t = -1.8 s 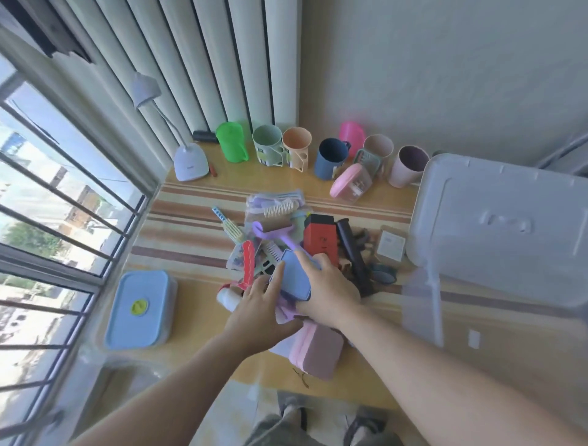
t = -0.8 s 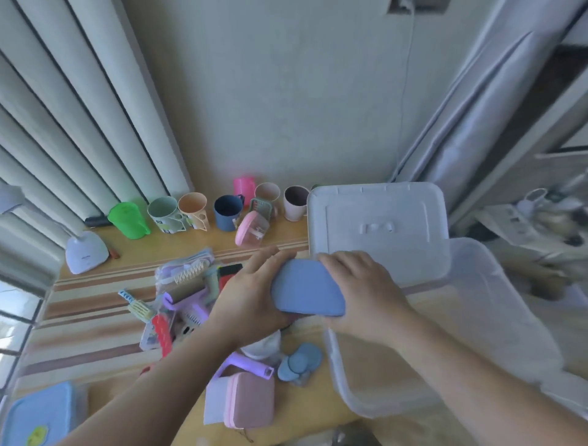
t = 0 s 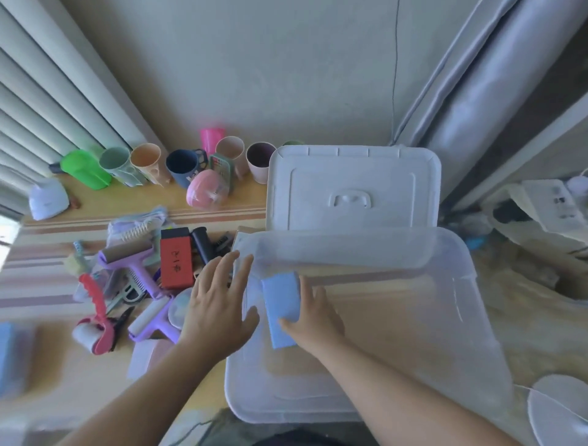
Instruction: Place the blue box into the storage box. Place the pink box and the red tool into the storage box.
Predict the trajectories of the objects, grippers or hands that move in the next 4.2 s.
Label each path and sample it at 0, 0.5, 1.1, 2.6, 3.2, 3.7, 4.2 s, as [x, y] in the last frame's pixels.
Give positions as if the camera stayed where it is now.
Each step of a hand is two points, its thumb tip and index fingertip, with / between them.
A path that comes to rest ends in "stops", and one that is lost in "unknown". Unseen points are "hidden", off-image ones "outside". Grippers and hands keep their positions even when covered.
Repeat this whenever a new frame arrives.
pink square case: [158, 354] [158, 354] [148, 372] [326, 309] [315, 285] [317, 290] [317, 290]
red lint roller: [96, 322] [96, 322] [96, 322] [278, 296] [295, 308] [321, 386] [282, 373]
left hand: [253, 310]/[246, 262] [183, 317]/[190, 289] [108, 379]/[122, 338] [276, 347]/[277, 284] [282, 358]/[287, 305] [315, 398]/[320, 358] [263, 349]/[271, 317]
right hand: [281, 318]/[303, 277] [266, 302]/[267, 268] [151, 397]/[140, 343] [330, 337]/[326, 294] [332, 295]/[324, 276] [330, 383]/[323, 377] [308, 368]/[302, 356]

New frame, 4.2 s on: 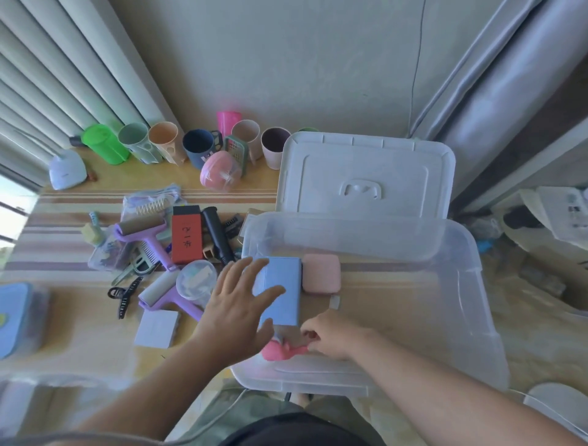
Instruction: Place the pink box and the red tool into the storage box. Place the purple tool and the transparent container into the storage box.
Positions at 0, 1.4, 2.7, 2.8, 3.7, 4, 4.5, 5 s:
red lint roller: [283, 349] [299, 339] stops
purple lint roller with white roll: [167, 292] [193, 295] [285, 261] [293, 265] [327, 328] [311, 326] [305, 326] [305, 320]
round clear container: [197, 281] [196, 279] [320, 265] [325, 266] [331, 259] stops
left hand: [268, 323]/[277, 293] [154, 306]/[166, 280] [267, 259]/[273, 217] [277, 264]/[282, 221] [275, 299]/[292, 284] [280, 302]/[288, 289] [290, 335]/[301, 312] [283, 332]/[293, 314]
right hand: [308, 347]/[303, 336] [179, 299]/[195, 258] [313, 287]/[322, 251] [333, 270]/[333, 251] [359, 323]/[362, 329] [339, 324]/[343, 327] [322, 325]/[323, 329] [315, 331]/[319, 318]

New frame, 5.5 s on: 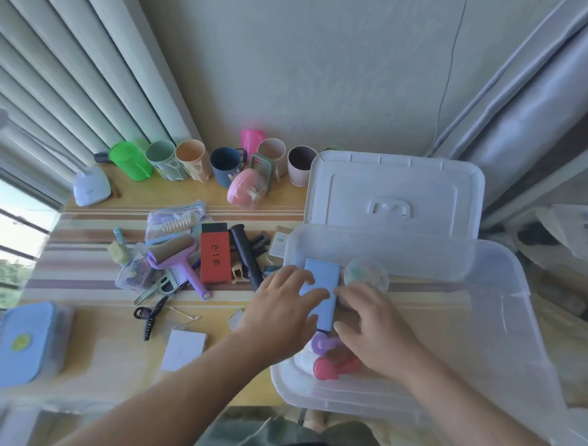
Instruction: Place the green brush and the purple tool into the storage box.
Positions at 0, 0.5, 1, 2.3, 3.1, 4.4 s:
green brush with dotted blue handle: [119, 249] [119, 249] [107, 234] [370, 293] [380, 303] [360, 328]
purple lint roller with brown roll: [175, 256] [175, 256] [173, 252] [426, 299] [401, 295] [401, 295]
left hand: [312, 321]/[321, 302] [144, 293]/[145, 260] [109, 267]/[133, 238] [393, 299]/[393, 269] [397, 303]/[393, 274] [354, 353]/[352, 327]
right hand: [340, 321]/[333, 294] [189, 285]/[191, 258] [185, 274]/[187, 259] [427, 332]/[436, 329] [410, 313]/[403, 301] [382, 322]/[372, 306]

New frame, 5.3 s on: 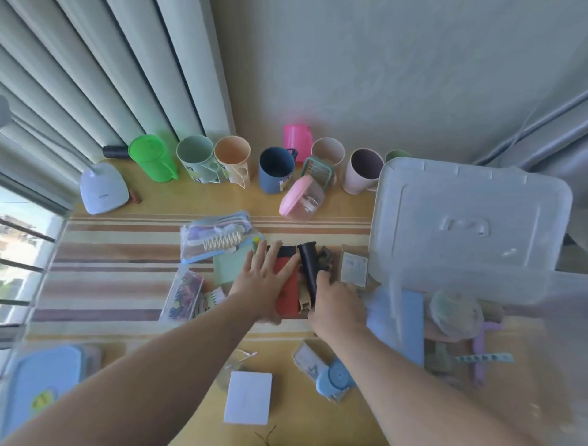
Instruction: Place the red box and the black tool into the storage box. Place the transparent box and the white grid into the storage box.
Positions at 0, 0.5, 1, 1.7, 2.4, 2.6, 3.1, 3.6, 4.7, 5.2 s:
red lint roller: [429, 416] [429, 416] [429, 416] [429, 416] [429, 416] [429, 416] [459, 403] hidden [427, 406] [427, 406]
red box with black end: [286, 281] [254, 296] [509, 300] [536, 384] [517, 403] [496, 411] [488, 411] [484, 408] stops
black cylindrical tool: [311, 274] [312, 267] [562, 368] [524, 348] [522, 338] stops
white grid block: [249, 397] [249, 397] [249, 397] [249, 397] [249, 397] [249, 397] [249, 397] [249, 397] [242, 403] [239, 379]
left hand: [287, 320]/[297, 249] [265, 354]/[265, 269] [551, 392]/[537, 265] outside/[572, 359] [511, 373]/[518, 357] [537, 402]/[504, 366] [447, 414]/[471, 412] [500, 409]/[491, 386] [191, 317]/[159, 278] [171, 322]/[162, 288]
right hand: [316, 305]/[323, 277] [306, 290]/[316, 272] [565, 387]/[569, 366] [541, 358]/[538, 342] [555, 433]/[518, 384] [541, 433]/[510, 400] [528, 423]/[494, 393] [530, 423]/[498, 366] [243, 411]/[229, 365] [245, 404]/[230, 346]

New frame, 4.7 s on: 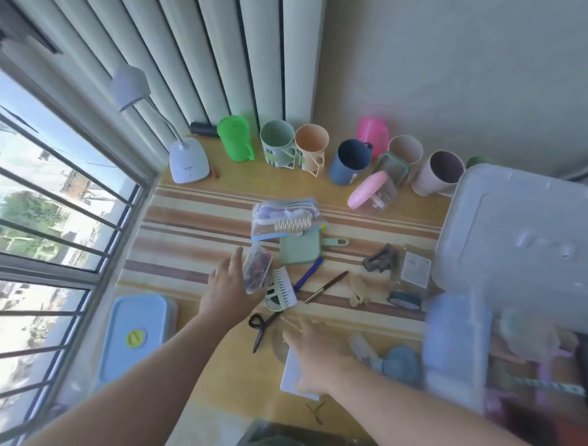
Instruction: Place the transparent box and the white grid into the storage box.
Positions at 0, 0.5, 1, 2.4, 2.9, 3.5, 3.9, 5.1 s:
clear rectangular box of small items: [256, 268] [248, 268] [403, 271] [516, 302] [556, 367] outside outside [587, 388]
white grid block: [299, 375] [298, 353] [526, 310] [504, 334] [489, 318] stops
left hand: [264, 289]/[238, 248] [247, 289]/[242, 258] [421, 312]/[417, 262] [551, 338]/[566, 302] [585, 411]/outside outside outside outside/[581, 420]
right hand: [302, 382]/[290, 338] [304, 377]/[293, 322] [495, 337]/[529, 269] [506, 355]/[508, 308] [582, 357]/[556, 346] outside [585, 390]/outside [571, 400]/outside

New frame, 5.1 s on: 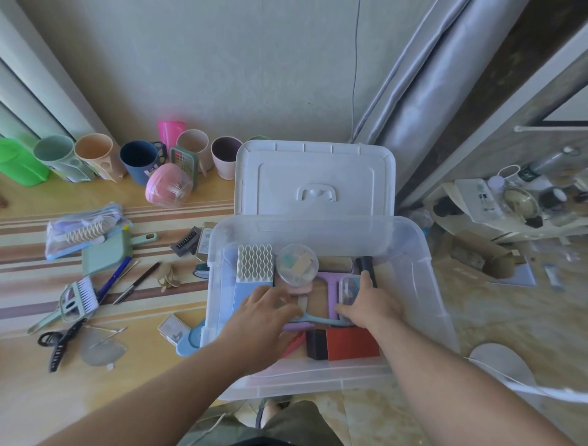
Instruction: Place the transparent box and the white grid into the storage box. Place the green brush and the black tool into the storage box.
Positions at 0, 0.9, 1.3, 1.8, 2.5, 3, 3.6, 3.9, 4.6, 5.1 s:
green hand broom with white bristles: [76, 300] [76, 300] [76, 300] [66, 294] [125, 275] [128, 284] [297, 268] [320, 324] [311, 346] [311, 346]
black hair claw clip: [58, 342] [58, 342] [58, 342] [48, 341] [56, 335] [101, 303] [174, 251] [274, 291] [315, 313] [317, 318]
dark round disc: hidden hidden hidden hidden [81, 302] [88, 301] [183, 243] [281, 278] [327, 308] hidden
left hand: [300, 330]/[301, 313] [221, 271]/[219, 244] [65, 330]/[60, 304] [53, 351]/[51, 336] [54, 347]/[53, 339] [94, 311]/[88, 296] [201, 264]/[184, 227] [281, 301]/[283, 263] [329, 331]/[343, 289] [325, 328]/[325, 305]
right hand: [338, 306]/[367, 267] [256, 269]/[252, 245] [112, 304]/[110, 290] [85, 312]/[57, 302] [136, 272]/[127, 267] [135, 299]/[124, 280] [311, 277]/[314, 273] [334, 333]/[333, 326] [324, 333]/[308, 296] [349, 312]/[343, 296]

